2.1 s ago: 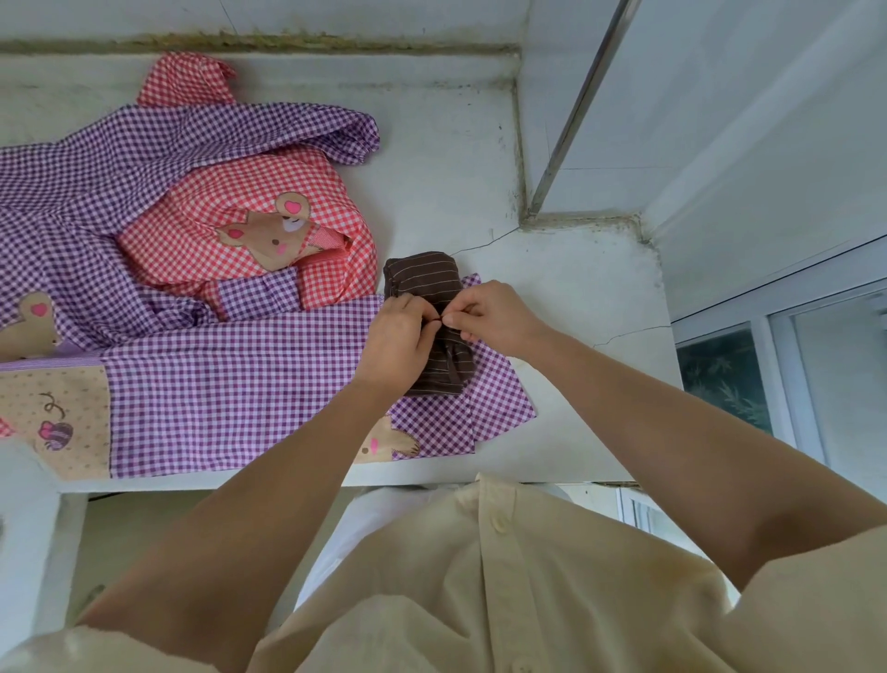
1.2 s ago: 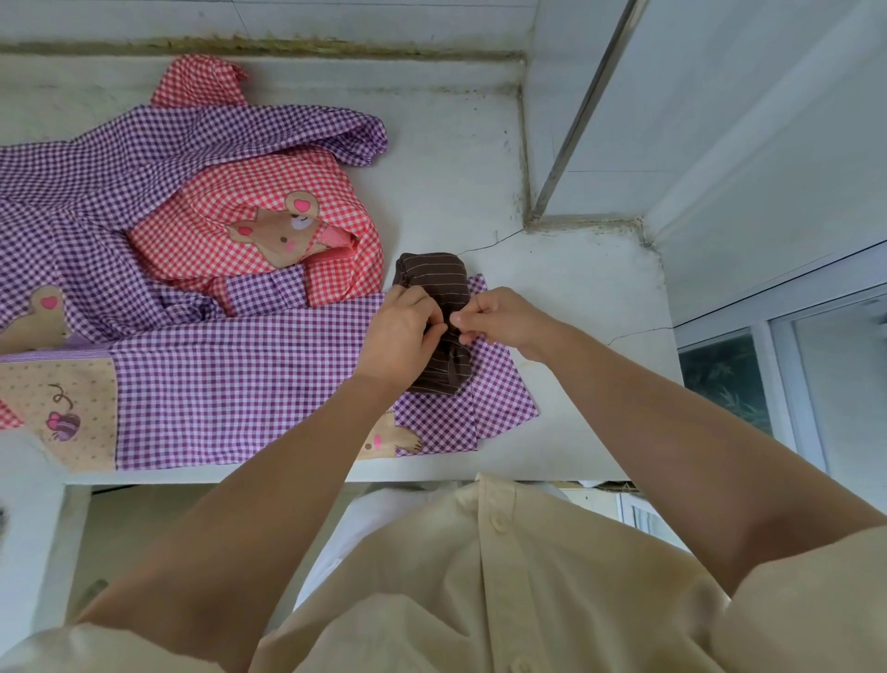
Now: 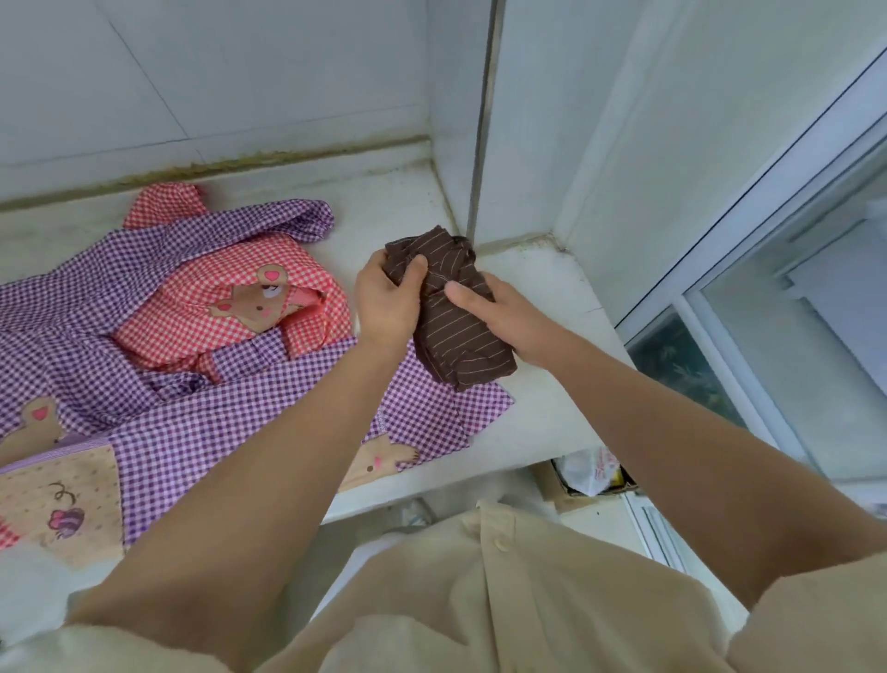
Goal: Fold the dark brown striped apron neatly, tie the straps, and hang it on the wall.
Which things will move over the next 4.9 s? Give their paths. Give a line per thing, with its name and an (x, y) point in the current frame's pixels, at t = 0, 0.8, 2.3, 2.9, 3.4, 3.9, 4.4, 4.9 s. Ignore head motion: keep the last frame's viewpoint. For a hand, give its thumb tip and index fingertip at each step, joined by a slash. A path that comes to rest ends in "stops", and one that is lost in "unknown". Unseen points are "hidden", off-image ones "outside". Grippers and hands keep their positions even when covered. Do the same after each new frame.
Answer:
dark brown striped apron: (449, 308) (645, 403) (571, 355) (582, 348) (678, 335) (738, 319) (811, 229) outside
left hand: (420, 257)/(414, 253) (582, 335)/(573, 350) (510, 374)/(469, 386) (522, 299)/(522, 320) (651, 254)/(639, 283) (705, 239)/(681, 266) (800, 210)/(808, 217) outside
right hand: (443, 287)/(442, 288) (644, 458)/(628, 400) (621, 400)/(623, 400) (630, 351)/(619, 326) (692, 270)/(675, 278) (753, 255)/(700, 284) (833, 161)/(778, 178) outside

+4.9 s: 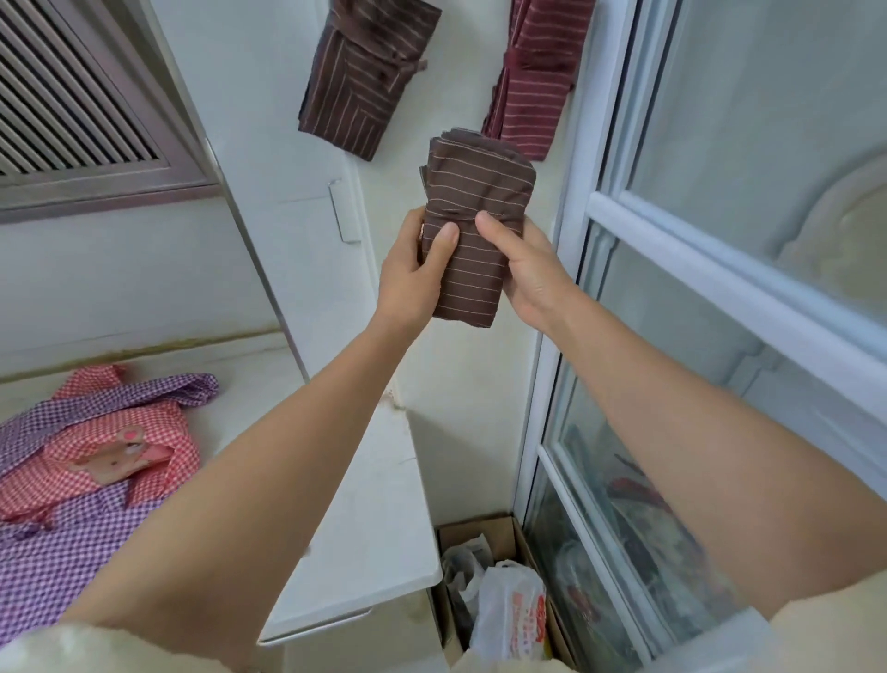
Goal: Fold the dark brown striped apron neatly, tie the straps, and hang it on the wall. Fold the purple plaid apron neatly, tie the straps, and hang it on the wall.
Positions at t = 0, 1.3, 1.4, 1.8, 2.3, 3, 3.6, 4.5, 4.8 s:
dark brown striped apron: (474, 225) outside outside outside outside outside hidden hidden hidden
purple plaid apron: (49, 548) (49, 548) (49, 548) (49, 548) (49, 548) (49, 548) outside (19, 509) outside
left hand: (457, 226)/(453, 217) outside outside outside outside (393, 162)/(400, 165) (119, 543)/(102, 525) outside outside
right hand: (473, 221)/(471, 211) outside outside outside outside (401, 223)/(397, 233) (182, 503)/(184, 478) (83, 542)/(95, 539) outside

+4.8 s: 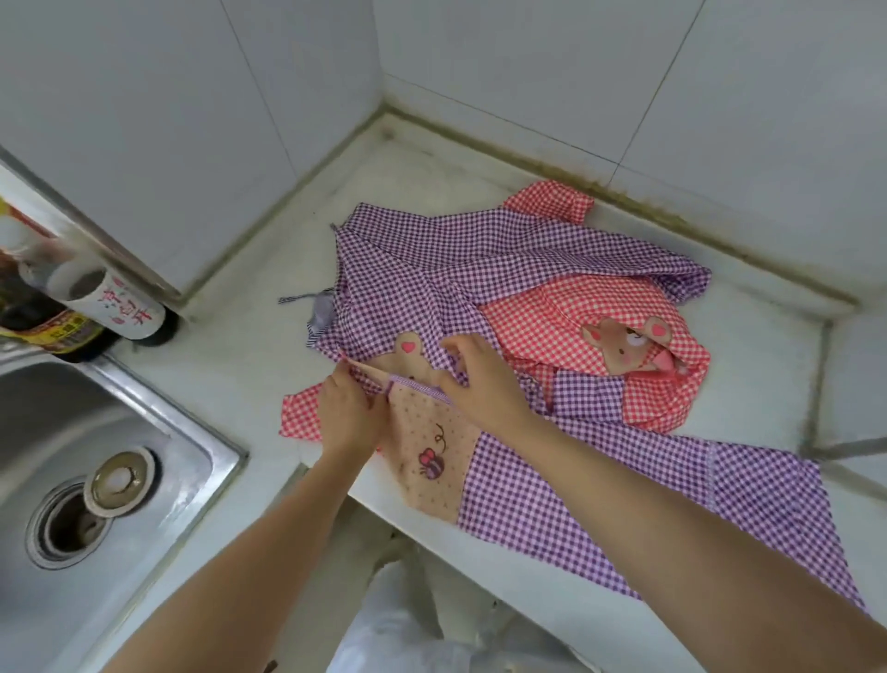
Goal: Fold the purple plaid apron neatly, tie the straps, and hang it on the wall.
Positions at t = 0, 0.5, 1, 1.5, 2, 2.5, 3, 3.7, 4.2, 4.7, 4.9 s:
purple plaid apron: (492, 389) (458, 342) (455, 352) (503, 429) outside outside hidden outside hidden hidden hidden
left hand: (379, 390)/(353, 368) (363, 357)/(341, 318) (465, 359)/(465, 366) (471, 344)/(437, 317) outside outside outside outside outside outside outside
right hand: (435, 369)/(442, 343) (427, 341)/(415, 360) (458, 313)/(480, 298) (570, 408)/(549, 399) outside outside outside outside outside outside outside

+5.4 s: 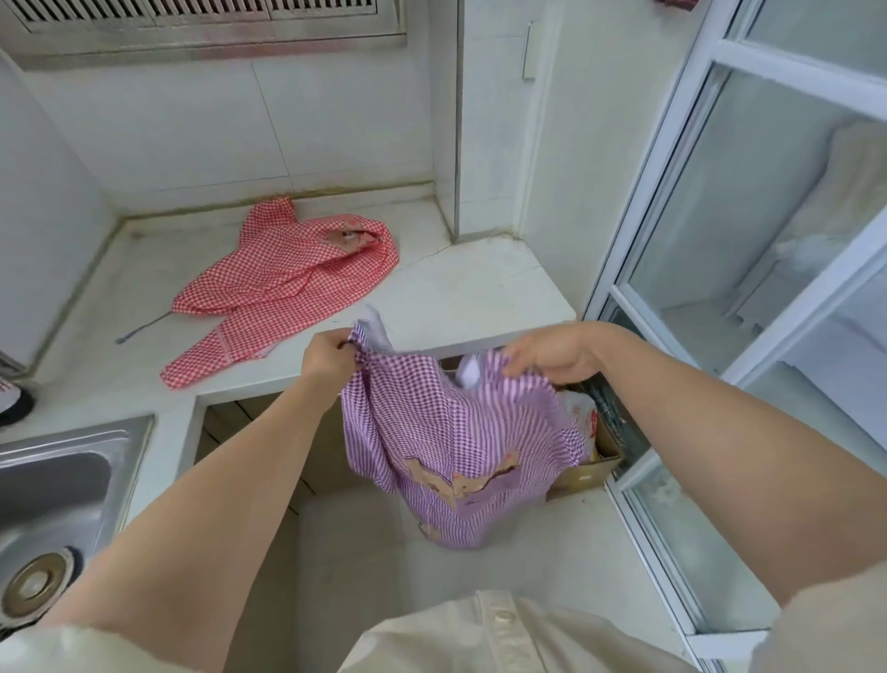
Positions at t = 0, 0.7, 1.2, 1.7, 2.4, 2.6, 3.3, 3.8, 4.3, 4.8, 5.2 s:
purple plaid apron: (457, 441) (460, 460) (452, 460) (466, 448) (485, 456) (475, 455) (466, 452) (474, 452) (453, 462) (455, 434) (453, 478)
left hand: (343, 352)/(364, 354) (389, 384)/(413, 385) (408, 357)/(428, 352) (420, 398)/(420, 406) (405, 381)/(400, 382) (437, 412)/(431, 403) (432, 407)/(428, 404) (437, 365)/(391, 326) (430, 366)/(443, 374) (403, 345)/(420, 333) (398, 387)/(412, 376)
right hand: (501, 384)/(492, 396) (452, 364)/(437, 360) (442, 372)/(444, 382) (465, 364)/(465, 375) (480, 362)/(480, 380) (475, 362)/(470, 375) (473, 365)/(473, 381) (469, 368)/(475, 383) (467, 438)/(454, 393) (469, 367)/(471, 370) (478, 428)/(502, 425)

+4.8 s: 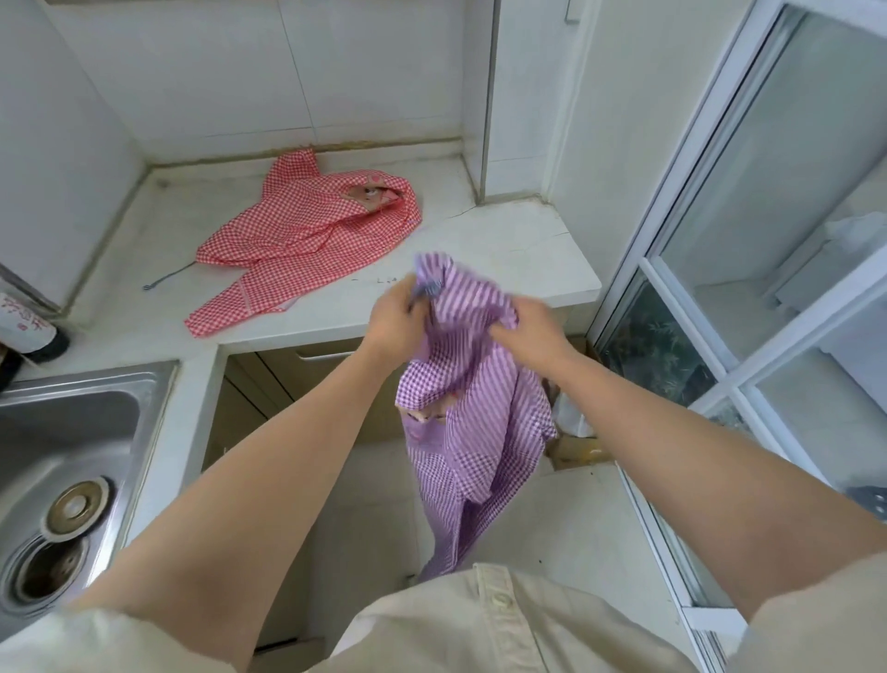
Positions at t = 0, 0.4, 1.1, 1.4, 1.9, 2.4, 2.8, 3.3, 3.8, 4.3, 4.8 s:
purple plaid apron: (468, 395) (464, 438) (468, 438) (446, 439) (414, 454) (439, 404) (475, 466) (475, 423) (503, 418) (477, 364) (435, 303)
left hand: (421, 304)/(438, 292) (414, 345)/(428, 336) (420, 351)/(439, 367) (412, 350)/(432, 367) (375, 339)/(401, 350) (356, 304)/(371, 300) (384, 403)/(381, 410) (382, 344)/(373, 319) (507, 362)/(506, 365) (493, 279)/(506, 277) (416, 202)/(423, 204)
right hand: (486, 329)/(489, 332) (492, 392)/(516, 389) (507, 411)/(510, 409) (457, 432)/(453, 423) (429, 422)/(443, 425) (480, 326)/(494, 320) (537, 449)/(533, 446) (492, 402)/(491, 398) (504, 364)/(506, 365) (525, 420)/(509, 378) (452, 393)/(459, 345)

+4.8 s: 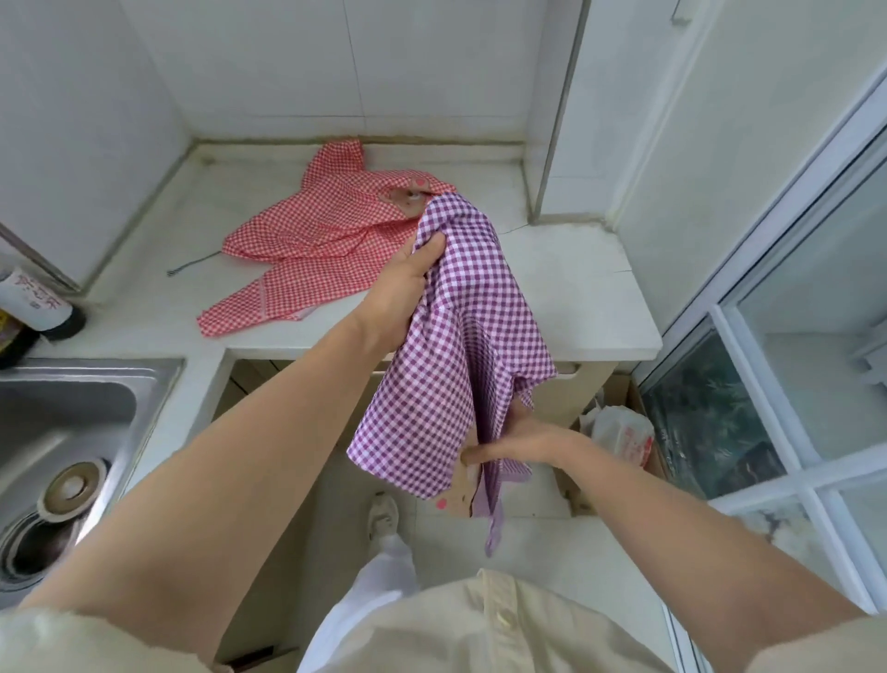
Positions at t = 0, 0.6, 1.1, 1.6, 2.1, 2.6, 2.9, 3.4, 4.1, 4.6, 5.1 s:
purple plaid apron: (455, 354) (405, 268) (325, 257) (326, 259) (337, 261) (345, 269) (330, 270) (312, 273) (390, 276) (408, 271) (406, 264)
left hand: (446, 240)/(457, 239) (307, 177)/(313, 178) (204, 164)/(201, 174) (378, 261)/(370, 245) (398, 285)/(386, 263) (422, 307)/(395, 268) (386, 304)/(365, 263) (397, 278)/(382, 240) (487, 276)/(460, 254) (470, 283)/(451, 264) (393, 282)/(373, 272)
right hand: (459, 464)/(479, 393) (491, 238)/(489, 256) (372, 203)/(376, 190) (386, 229)/(385, 223) (446, 285)/(457, 280) (449, 296)/(461, 296) (526, 275)/(520, 278) (480, 285)/(490, 260) (574, 232)/(577, 210) (524, 282)/(523, 262) (429, 283)/(429, 252)

